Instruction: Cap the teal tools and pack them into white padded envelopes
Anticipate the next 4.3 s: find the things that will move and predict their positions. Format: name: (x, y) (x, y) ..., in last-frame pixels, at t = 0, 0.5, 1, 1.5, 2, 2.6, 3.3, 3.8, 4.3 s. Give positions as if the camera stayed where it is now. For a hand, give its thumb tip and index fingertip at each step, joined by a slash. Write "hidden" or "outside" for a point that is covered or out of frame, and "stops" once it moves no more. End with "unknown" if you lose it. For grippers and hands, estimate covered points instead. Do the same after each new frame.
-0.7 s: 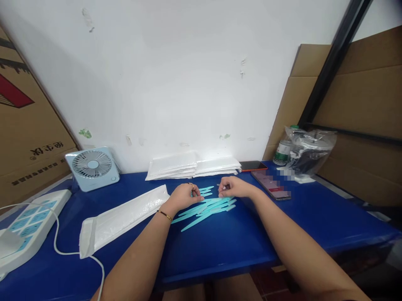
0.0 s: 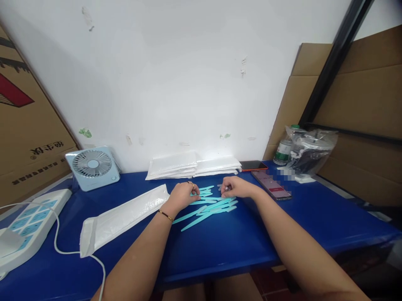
left hand: (200, 198)/(198, 195) (189, 193)/(188, 191) (194, 198)/(192, 198) (193, 211)/(191, 211) (200, 196)/(197, 192) (192, 194)/(190, 194) (200, 197)/(197, 195) (191, 197)/(189, 191) (200, 197)/(198, 200)
right hand: (223, 196)/(223, 194) (225, 188)/(227, 187) (218, 195)/(220, 194) (208, 205)/(208, 203) (231, 191)/(230, 187) (228, 190)/(230, 188) (227, 196)/(228, 193) (230, 194)/(230, 190) (228, 200)/(228, 198)

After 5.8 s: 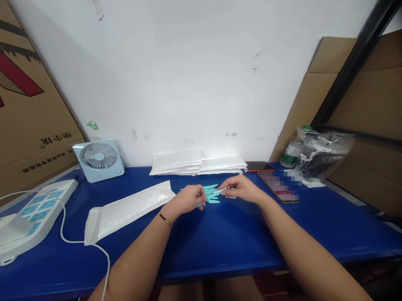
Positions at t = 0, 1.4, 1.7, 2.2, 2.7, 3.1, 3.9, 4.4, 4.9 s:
bunch of teal tools: (210, 195) (210, 195) (210, 195) (209, 197) (215, 210) (210, 210) stops
clear plastic cap: hidden hidden hidden hidden hidden hidden (232, 186) (228, 179) (226, 180)
left hand: (209, 198)/(205, 201) (204, 186)/(202, 191) (208, 188)/(207, 189) (210, 207)/(210, 192) (211, 203)/(211, 205) (206, 198)/(208, 201) (208, 188)/(209, 196) stops
right hand: (223, 195)/(219, 191) (229, 179)/(228, 181) (220, 185)/(220, 187) (218, 182)/(217, 181) (233, 183)/(231, 184) (233, 201)/(233, 200) (237, 191)/(234, 188) (233, 182)/(236, 179) (230, 182)/(230, 182)

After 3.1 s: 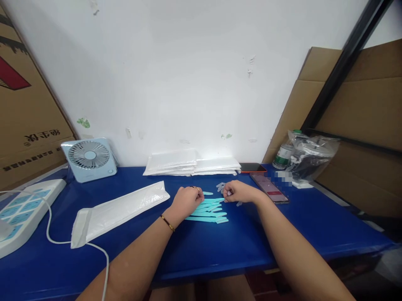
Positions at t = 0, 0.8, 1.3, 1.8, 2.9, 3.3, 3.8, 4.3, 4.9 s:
teal plastic tool: (206, 193) (208, 187) (206, 185) (205, 186) (198, 187) stops
clear plastic cap: (239, 203) (239, 203) (239, 203) (239, 203) (243, 209) (223, 194) (221, 191) (217, 189) hidden
clear plastic cap: hidden (226, 187) (222, 179) (220, 181) hidden hidden hidden hidden hidden
left hand: (201, 198)/(202, 201) (203, 189)/(203, 196) (203, 186)/(202, 196) (203, 186)/(202, 197) (200, 201)/(198, 196) (197, 195)/(196, 201) (196, 192)/(196, 197) (198, 188)/(198, 193) (197, 196)/(194, 185)
right hand: (226, 201)/(226, 201) (231, 192)/(227, 189) (227, 182)/(229, 180) (224, 183)/(224, 183) (249, 213)/(246, 208) (228, 197)/(227, 198) (225, 192)/(224, 194) (223, 190)/(222, 191) (238, 196)/(237, 194)

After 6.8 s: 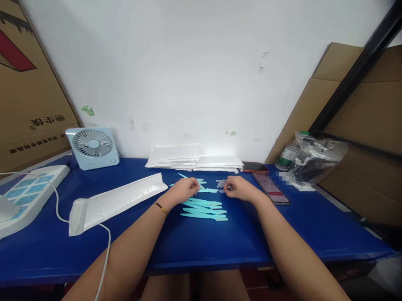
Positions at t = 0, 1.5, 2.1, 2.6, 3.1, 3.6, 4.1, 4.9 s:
teal plastic tool: (205, 191) (198, 185) hidden hidden hidden hidden hidden hidden
teal plastic tool: hidden (200, 200) (205, 200) (204, 194) (206, 187) hidden hidden hidden
left hand: (200, 188)/(198, 192) (197, 190)/(194, 179) (202, 201)/(200, 202) (201, 192)/(198, 196) (201, 186)/(202, 186) (201, 199)/(201, 200) (202, 201)/(201, 200) (201, 193)/(202, 196)
right hand: (228, 192)/(226, 192) (230, 180)/(227, 180) (228, 187)/(228, 187) (221, 193)/(220, 193) (217, 186)/(215, 185) (234, 188)/(233, 188) (231, 198)/(226, 196) (222, 197)/(218, 196)

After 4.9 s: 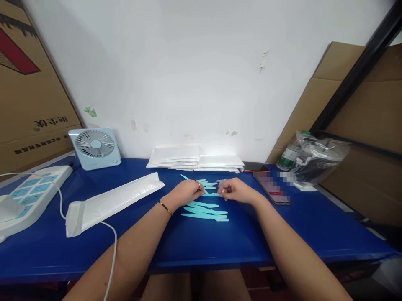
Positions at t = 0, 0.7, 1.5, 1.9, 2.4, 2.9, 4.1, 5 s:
teal plastic tool: (209, 195) (194, 189) hidden hidden hidden hidden hidden hidden
teal plastic tool: (205, 204) (205, 204) (206, 203) (207, 195) (207, 188) hidden hidden hidden
teal plastic tool: hidden (202, 206) (202, 206) (202, 206) (202, 206) (205, 190) hidden hidden
teal plastic tool: hidden (206, 212) (206, 212) (206, 212) (206, 212) (206, 212) (211, 214) (208, 190)
left hand: (202, 193)/(202, 196) (195, 183)/(194, 179) (204, 204)/(202, 204) (202, 193)/(202, 196) (204, 197)/(203, 190) (202, 191)/(200, 192) (209, 217)/(207, 213) (204, 192)/(201, 194)
right hand: (223, 197)/(219, 197) (235, 180)/(230, 178) (229, 186)/(227, 185) (222, 196)/(221, 196) (228, 180)/(226, 180) (231, 191)/(229, 191) (232, 185)/(230, 184) (223, 191)/(221, 191)

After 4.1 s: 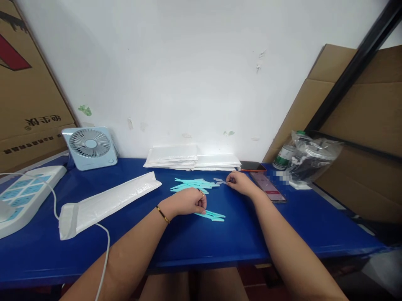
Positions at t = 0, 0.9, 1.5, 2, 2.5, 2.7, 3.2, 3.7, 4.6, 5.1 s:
teal plastic tool: (209, 213) (206, 189) hidden hidden hidden hidden hidden hidden hidden hidden
teal plastic tool: (209, 217) (209, 217) (207, 203) (206, 201) (207, 194) (206, 190) hidden hidden hidden hidden
teal plastic tool: (202, 215) (202, 215) (202, 215) (202, 215) (202, 215) (202, 215) (209, 207) (207, 193) hidden hidden
clear plastic cap: hidden hidden (217, 179) (222, 184) (220, 194) (215, 189) hidden hidden hidden hidden
left hand: (206, 216)/(205, 212) (202, 191)/(198, 193) (204, 208)/(202, 204) (201, 202)/(198, 203) (201, 197)/(198, 199) (200, 189)/(198, 189) (202, 208)/(199, 208) (197, 193)/(197, 195) (200, 210)/(200, 176) (200, 209)/(200, 176)
right hand: (229, 184)/(228, 183) (220, 190)/(219, 190) (221, 178)/(221, 179) (224, 187)/(225, 186) (220, 198)/(221, 196) (217, 189)/(216, 186) (224, 184)/(224, 185) (227, 195)/(224, 193) (249, 166)/(248, 159) (243, 169)/(239, 162)

